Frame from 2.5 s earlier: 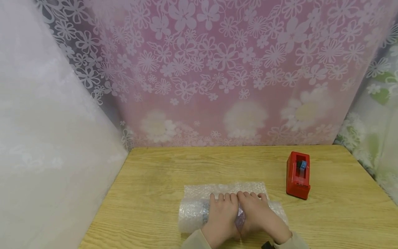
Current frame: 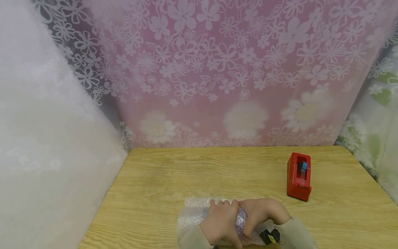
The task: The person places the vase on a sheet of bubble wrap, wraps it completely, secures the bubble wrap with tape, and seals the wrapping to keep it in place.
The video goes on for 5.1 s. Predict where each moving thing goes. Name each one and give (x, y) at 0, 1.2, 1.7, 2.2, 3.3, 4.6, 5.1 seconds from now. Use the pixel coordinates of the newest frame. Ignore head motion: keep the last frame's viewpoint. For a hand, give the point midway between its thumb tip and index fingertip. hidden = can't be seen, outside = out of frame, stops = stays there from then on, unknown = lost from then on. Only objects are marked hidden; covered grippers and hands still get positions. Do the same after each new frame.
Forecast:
vase in clear bubble wrap: (233, 223) (235, 223) (234, 224) (235, 221) (234, 217) stops
left hand: (243, 227) (244, 226) (243, 226) (244, 223) (245, 216) stops
right hand: (241, 224) (241, 224) (240, 224) (241, 221) (241, 215) stops

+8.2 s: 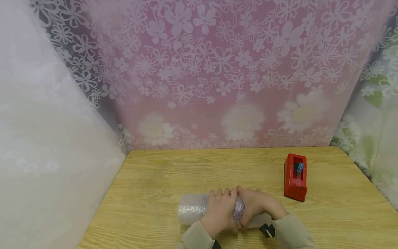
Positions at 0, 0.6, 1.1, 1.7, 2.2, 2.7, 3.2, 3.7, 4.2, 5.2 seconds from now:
left hand: (241, 211) (241, 212) (242, 219) (243, 219) (241, 218) (241, 216) (240, 215) (243, 212) stops

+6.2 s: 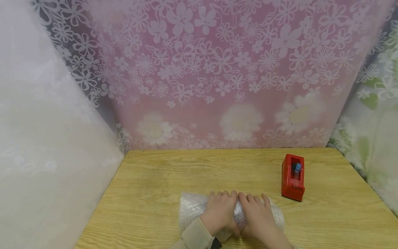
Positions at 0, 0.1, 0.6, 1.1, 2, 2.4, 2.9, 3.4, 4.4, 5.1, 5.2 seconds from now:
vase in clear bubble wrap: (231, 214) (231, 214) (230, 212) (229, 209) stops
left hand: (241, 215) (241, 215) (237, 214) (235, 210) (237, 205) (236, 205) (235, 210) (234, 211) (234, 210) (236, 205) (237, 206)
right hand: (242, 214) (242, 214) (242, 212) (243, 211) (244, 208) (244, 207) (244, 210) (240, 209) (238, 208) stops

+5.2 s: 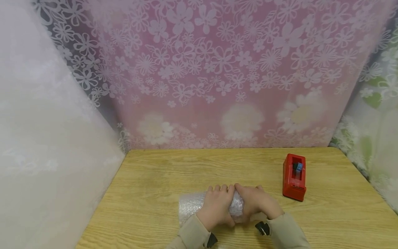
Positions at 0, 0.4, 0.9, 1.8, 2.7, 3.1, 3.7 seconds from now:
vase in clear bubble wrap: (228, 207) (228, 213) (228, 214) (227, 210) (232, 200) (231, 200) (229, 202)
left hand: (237, 206) (240, 212) (240, 216) (239, 207) (233, 196) stops
right hand: (239, 205) (244, 210) (245, 215) (243, 206) (258, 179) (250, 188) (245, 189)

